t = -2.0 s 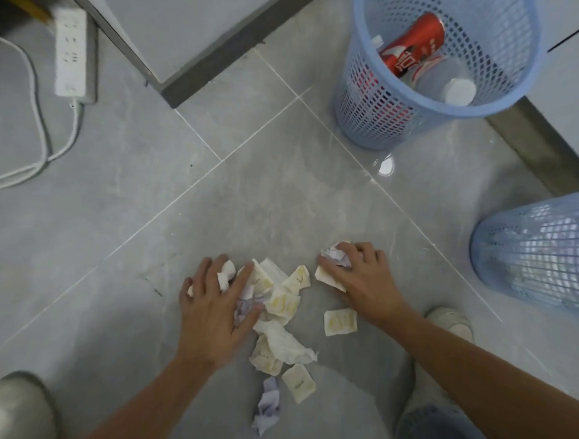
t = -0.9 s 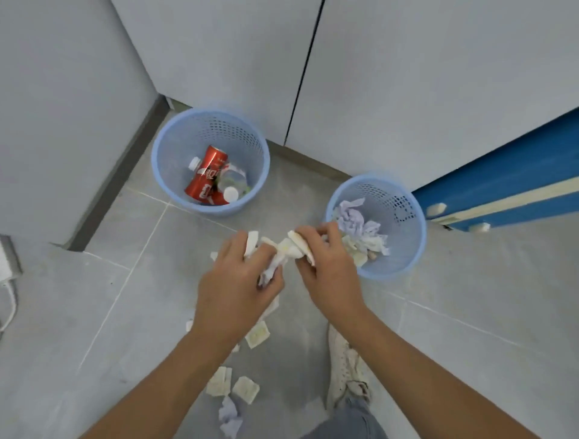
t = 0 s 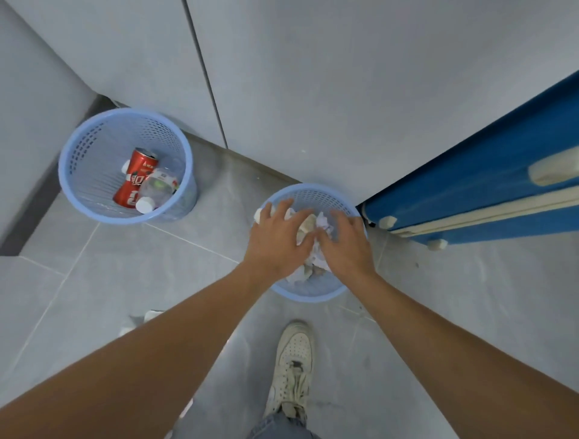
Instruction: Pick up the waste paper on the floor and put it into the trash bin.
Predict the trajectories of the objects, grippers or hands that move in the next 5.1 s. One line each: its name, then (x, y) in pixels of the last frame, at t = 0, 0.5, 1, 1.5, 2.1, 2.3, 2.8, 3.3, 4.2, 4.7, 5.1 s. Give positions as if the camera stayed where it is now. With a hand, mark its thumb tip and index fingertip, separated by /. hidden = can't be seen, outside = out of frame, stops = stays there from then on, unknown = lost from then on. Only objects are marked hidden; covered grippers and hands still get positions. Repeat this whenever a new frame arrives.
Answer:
large bunch of paper scraps: (294, 226) (294, 241) (294, 241) (294, 241) (294, 241) (294, 241) (294, 241) hidden hidden hidden hidden
small bunch of paper scraps: (326, 228) (310, 251) (310, 251) (310, 251) (310, 251) (310, 251) (310, 251) hidden hidden hidden hidden
crumpled lilac paper: (157, 433) (157, 433) (157, 433) (157, 433) (157, 433) (137, 434) (160, 410) hidden hidden hidden hidden
square paper scrap with yellow print: (193, 348) (193, 348) (193, 348) (190, 349) (176, 419) (178, 413) (209, 353) (336, 245) hidden hidden hidden
square cream paper scrap: (179, 405) (179, 405) (179, 405) (179, 405) (174, 400) (179, 396) (209, 342) (334, 240) hidden hidden hidden
square paper scrap with yellow print: (148, 395) (148, 395) (148, 395) (148, 395) (142, 397) (134, 402) (128, 402) stops
small cream paper scrap: hidden (125, 342) (125, 342) (125, 342) (125, 342) (125, 342) (125, 342) (125, 342) (125, 342) (133, 339) (132, 354)
small cream paper scrap: hidden (153, 322) (153, 322) (153, 322) (153, 322) (153, 322) (153, 322) (153, 322) (153, 322) (164, 327) (167, 325)
left hand: (312, 232)/(310, 209) (277, 329)/(297, 301) outside outside/(146, 399) (141, 416)/(138, 414) (119, 410)/(122, 409) (133, 379)/(139, 379) (311, 237)/(311, 226) (135, 391)/(115, 369) (145, 354)/(138, 334) (123, 366)/(123, 360)
right hand: (320, 228)/(329, 212) (315, 284)/(313, 271) (158, 433)/(160, 399) (192, 367)/(178, 344) (182, 419)/(173, 417) (184, 410)/(171, 408) (206, 364)/(203, 363) (334, 252)/(339, 239) (159, 359)/(156, 329) (169, 334)/(164, 325) (173, 328)/(163, 321)

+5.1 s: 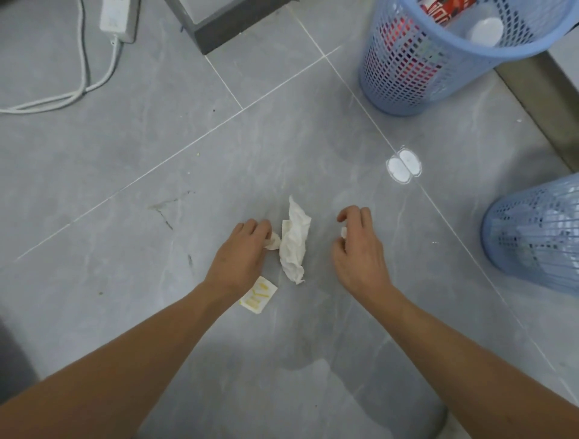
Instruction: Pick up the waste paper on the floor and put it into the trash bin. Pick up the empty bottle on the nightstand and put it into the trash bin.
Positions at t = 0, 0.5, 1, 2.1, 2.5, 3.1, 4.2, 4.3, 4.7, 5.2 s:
square paper scrap with yellow print: (259, 295) (261, 295) (282, 300) hidden hidden hidden hidden hidden hidden hidden
long crumpled white tissue: (294, 241) (292, 226) (348, 235) outside outside stops
left hand: (258, 248)/(265, 242) (266, 309)/(267, 285) (268, 308)/(280, 299) outside unknown
right hand: (347, 241)/(341, 224) (282, 253)/(285, 228) (348, 253)/(352, 240) outside unknown

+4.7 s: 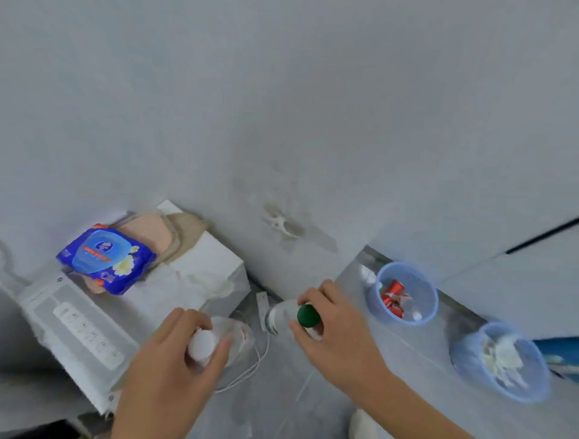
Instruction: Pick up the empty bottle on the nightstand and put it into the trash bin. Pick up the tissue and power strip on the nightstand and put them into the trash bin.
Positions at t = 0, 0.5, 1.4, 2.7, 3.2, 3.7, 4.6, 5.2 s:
clear bottle with white cap: (223, 342) (436, 326) (399, 292) (402, 303) stops
clear bottle with green cap: (289, 318) (471, 337) (423, 292) stops
flat white tissue: (163, 294) (163, 294) (163, 294) (163, 294) (163, 295) (200, 299) (470, 353) (571, 377)
crumpled white tissue: (210, 283) (210, 283) (210, 283) (210, 283) (210, 283) (223, 289) (516, 379) outside
left hand: (232, 340)/(211, 339) (472, 328)/(463, 319) (411, 298)/(407, 291) (210, 351)/(206, 351) (182, 307)/(170, 279) (190, 307)/(192, 301) (441, 355)/(443, 353) (538, 378)/(534, 378)
right hand: (291, 321)/(300, 311) (511, 341)/(521, 336) (444, 301)/(447, 295) (231, 325)/(234, 327) (211, 295)/(189, 277) (230, 290)/(228, 287) (500, 388)/(503, 384) (573, 410)/(576, 406)

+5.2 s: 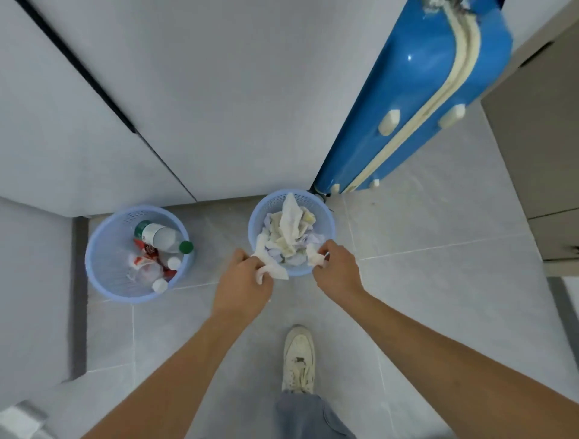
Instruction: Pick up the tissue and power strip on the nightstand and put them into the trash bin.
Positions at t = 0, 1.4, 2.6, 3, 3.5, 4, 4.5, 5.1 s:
crumpled white tissue: (316, 256) (290, 260) (290, 260) (290, 260) (290, 260) (290, 260) (290, 260) hidden
power strip box with open flap: hidden hidden hidden hidden hidden hidden outside (363, 326)
gray power strip box: outside outside outside outside hidden hidden outside (247, 342)
left hand: (263, 274)/(263, 274) outside outside outside unknown
right hand: (318, 268)/(320, 260) outside unknown

